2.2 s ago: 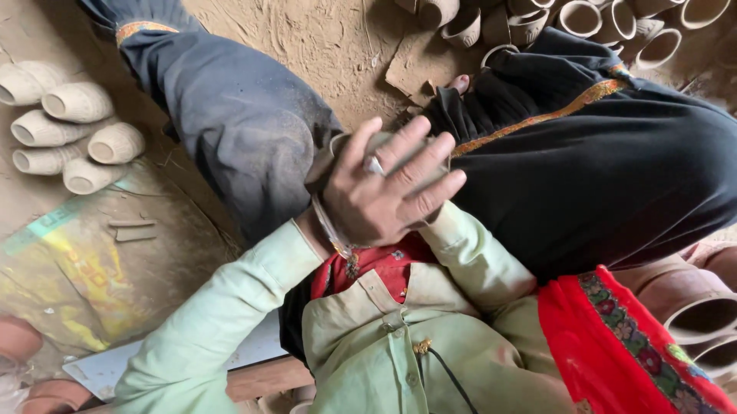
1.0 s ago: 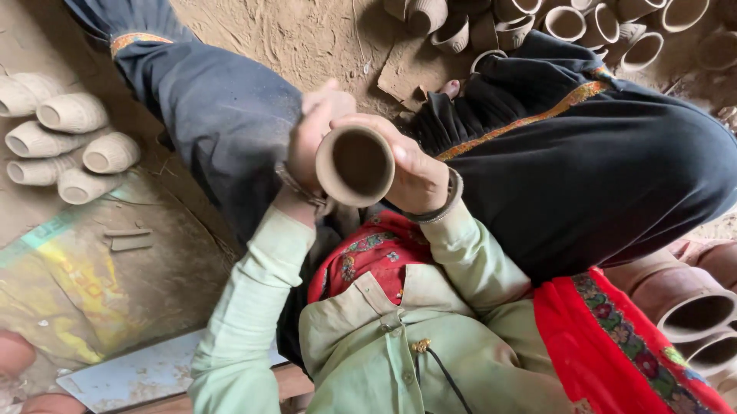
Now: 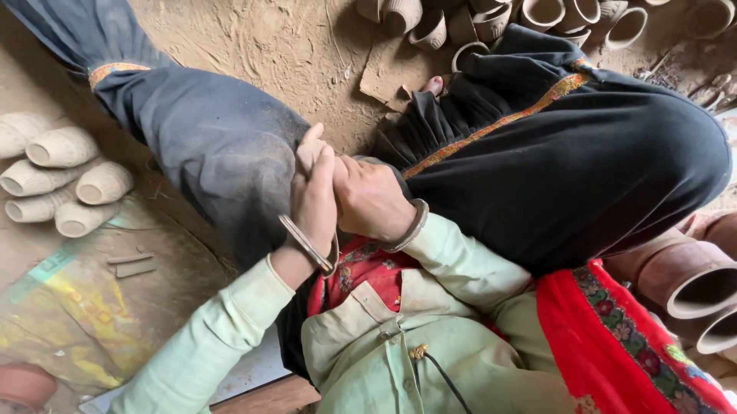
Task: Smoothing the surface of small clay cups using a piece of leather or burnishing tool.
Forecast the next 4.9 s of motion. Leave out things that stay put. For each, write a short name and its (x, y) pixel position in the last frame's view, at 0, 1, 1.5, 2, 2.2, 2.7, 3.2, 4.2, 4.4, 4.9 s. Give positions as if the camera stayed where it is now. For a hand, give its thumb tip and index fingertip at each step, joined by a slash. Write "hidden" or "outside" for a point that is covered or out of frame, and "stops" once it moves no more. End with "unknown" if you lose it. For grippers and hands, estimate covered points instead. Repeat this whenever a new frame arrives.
small patterned clay cup: hidden (355, 171) (364, 144) (360, 130) (372, 139) (379, 136) (364, 137) (360, 138) (365, 133) (372, 135)
flat tan piece of sandpaper or leather: (313, 149) (251, 130) (332, 180) (338, 155) (338, 178) (348, 181) (334, 158) (340, 169) (363, 177) (333, 171)
left hand: (322, 148)/(321, 123) (252, 146)/(254, 94) (377, 185)/(370, 145) (370, 161)/(368, 142) (377, 181)/(367, 148) (386, 193)/(384, 169) (363, 163)/(370, 155) (352, 158)/(351, 140) (369, 175)/(367, 152) (395, 195)/(396, 160)
right hand: (330, 197)/(330, 169) (339, 207)/(328, 147) (372, 141)/(352, 128) (375, 97)/(348, 102) (376, 120)/(351, 124) (390, 108)/(364, 126) (368, 116)/(350, 114) (375, 107)/(355, 124) (377, 111)/(357, 120) (388, 103)/(376, 118)

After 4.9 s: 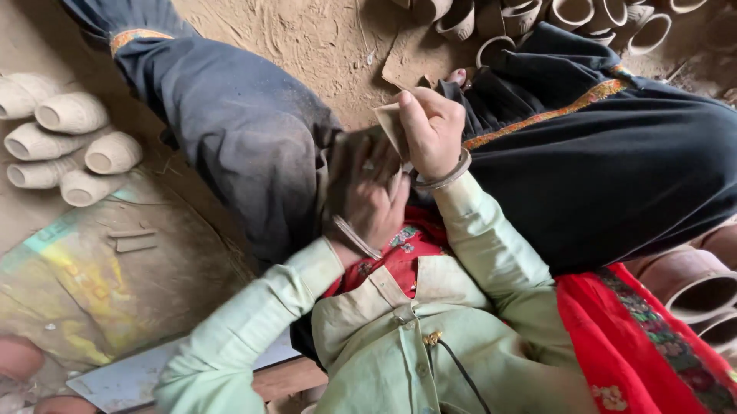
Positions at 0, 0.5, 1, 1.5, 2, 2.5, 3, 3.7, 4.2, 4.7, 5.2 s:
small patterned clay cup: (395, 124) (474, 39) (421, 69) (373, 100) (401, 133) (373, 112) (348, 133) (367, 110) (361, 122) (360, 105) (353, 122)
flat tan piece of sandpaper or leather: (355, 155) (253, 95) (299, 85) (333, 79) (290, 119) (311, 126) (305, 119) (310, 119) (300, 113) (313, 114) (320, 76)
left hand: (414, 184)/(419, 149) (228, 94)/(227, 69) (293, 98)/(301, 84) (319, 114)/(322, 83) (274, 142)/(286, 111) (295, 145)/(308, 111) (281, 137)/(303, 99) (308, 157)/(296, 127) (299, 154)/(289, 128) (303, 151)/(309, 126) (332, 87)/(322, 40)
right hand: (416, 92)/(400, 108) (449, 67)/(499, 15) (383, 111)/(383, 77) (367, 126)/(369, 80) (412, 94)/(368, 102) (407, 101)/(368, 75) (387, 120)/(375, 82) (412, 91)/(374, 87) (402, 102)/(371, 97) (372, 143)/(365, 123) (354, 160)/(343, 144)

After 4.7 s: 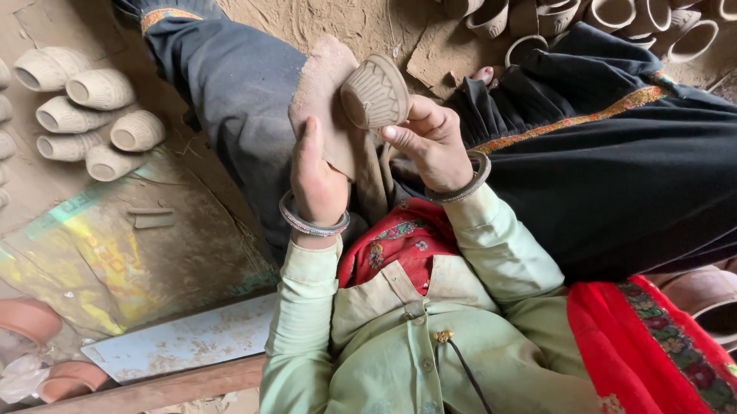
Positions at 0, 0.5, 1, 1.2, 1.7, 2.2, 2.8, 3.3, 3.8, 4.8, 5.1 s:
small patterned clay cup: (374, 93) (366, 110) (373, 89) (377, 83) (351, 101) (370, 87) (350, 101) (366, 103) (366, 95) (355, 107) (354, 106)
flat tan piece of sandpaper or leather: (326, 101) (334, 61) (338, 71) (338, 56) (309, 49) (338, 67) (268, 100) (318, 68) (340, 105) (259, 100) (283, 117)
left hand: (314, 139)/(322, 113) (346, 73)/(337, 23) (359, 86)/(332, 27) (361, 84)/(344, 35) (315, 48)/outside (350, 79)/(331, 25) (247, 114)/(259, 65) (334, 80)/(309, 31) (375, 122)/(337, 75) (268, 137)/(258, 109) (300, 147)/(293, 104)
right hand: (384, 133)/(379, 112) (366, 150)/(356, 133) (372, 121)/(373, 117) (375, 108)/(376, 106) (361, 127)/(366, 124) (373, 119)/(370, 107) (374, 127)/(364, 113) (369, 131)/(362, 115) (370, 128)/(376, 114) (385, 123)/(362, 101) (394, 105)/(359, 88)

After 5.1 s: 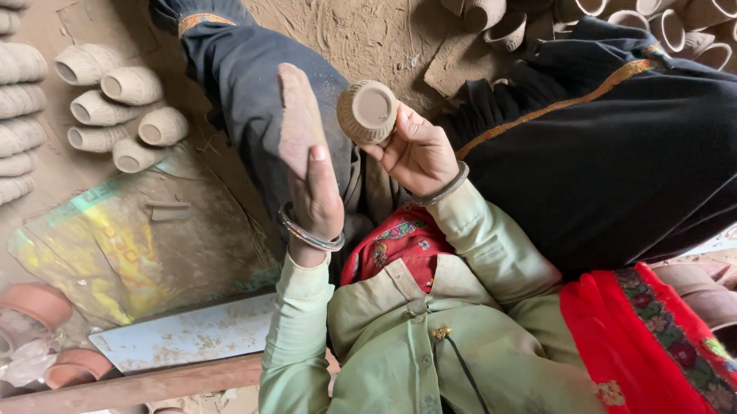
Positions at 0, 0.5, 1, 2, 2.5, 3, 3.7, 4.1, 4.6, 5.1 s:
small patterned clay cup: (367, 112) (382, 109) (394, 104) (382, 104) (383, 96) (396, 92) (402, 89) (410, 83) (414, 83) (390, 107)
flat tan piece of sandpaper or leather: (299, 118) (324, 126) (353, 111) (329, 87) (318, 151) (340, 148) (353, 143) (360, 139) (359, 127) (305, 124)
left hand: (314, 147)/(309, 108) (341, 152)/(329, 105) (392, 132)/(367, 93) (339, 98)/(341, 79) (376, 154)/(373, 115) (401, 148)/(402, 108) (413, 142)/(412, 112) (413, 143)/(416, 112) (414, 120)/(415, 89) (299, 133)/(295, 106)
right hand: (405, 112)/(372, 95) (411, 117)/(383, 90) (404, 120)/(386, 103) (405, 116)/(387, 98) (409, 116)/(382, 88) (420, 106)/(401, 96) (425, 98)/(409, 91) (427, 99)/(417, 88) (428, 100)/(418, 92) (431, 103)/(389, 82)

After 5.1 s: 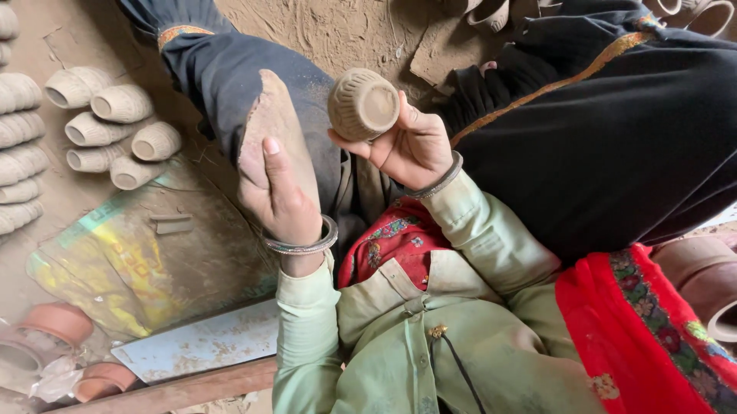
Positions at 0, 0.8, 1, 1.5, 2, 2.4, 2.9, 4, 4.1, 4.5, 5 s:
small patterned clay cup: (364, 105) (356, 111) (359, 113) (361, 110) (383, 119) (352, 129) (382, 119) (361, 139) (359, 137) (350, 131) (339, 124)
flat tan piece of sandpaper or leather: (276, 132) (309, 119) (322, 129) (316, 116) (342, 116) (318, 101) (330, 124) (313, 106) (321, 134) (330, 125) (310, 118)
left hand: (270, 142)/(265, 115) (287, 130)/(309, 105) (305, 128)/(324, 96) (340, 133)/(331, 86) (391, 134)/(366, 81) (280, 99)/(303, 50) (370, 130)/(336, 71) (341, 121)/(332, 65) (388, 134)/(369, 75) (361, 132)/(342, 81) (306, 122)/(320, 92)
right hand: (404, 98)/(361, 79) (376, 136)/(364, 114) (370, 139)/(358, 109) (365, 146)/(358, 118) (364, 140)/(364, 119) (362, 150)/(351, 117) (371, 143)/(361, 121) (354, 168)/(344, 128) (364, 150)/(355, 125) (364, 140)/(366, 131) (327, 128)/(332, 97)

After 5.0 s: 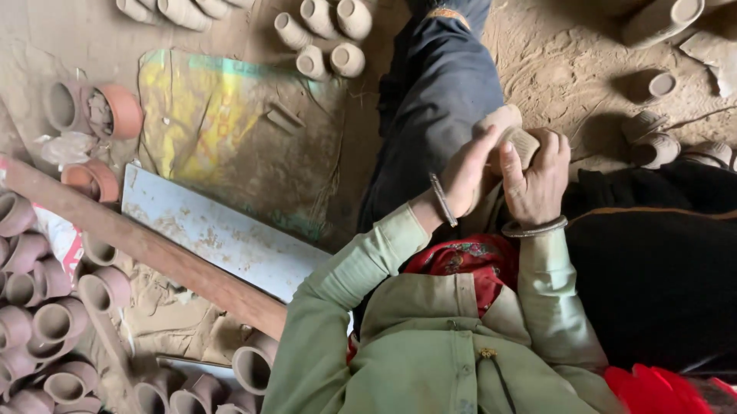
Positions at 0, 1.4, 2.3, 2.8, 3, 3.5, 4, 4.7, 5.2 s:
small patterned clay cup: (519, 148) (520, 180) (554, 174) (537, 188) (587, 192) (561, 183) (697, 177) (589, 197) (564, 177)
flat tan piece of sandpaper or leather: (497, 129) (473, 152) (540, 197) (495, 192) (532, 171) (491, 129) (499, 107) (489, 120) (497, 138)
left hand: (497, 128)/(518, 119) (486, 195)/(518, 183) (551, 215)/(563, 178) (522, 225)/(537, 208) (517, 170)/(523, 163) (481, 129)/(486, 111) (494, 109)/(508, 80) (471, 115)/(487, 98) (482, 130)/(498, 120)
right hand: (514, 143)/(529, 128) (552, 152)/(527, 153) (576, 161)/(547, 158) (565, 168)/(537, 175) (629, 175)/(575, 163) (587, 172)/(550, 165) (641, 177)/(715, 167) (636, 182)/(594, 153) (602, 169)/(562, 144)

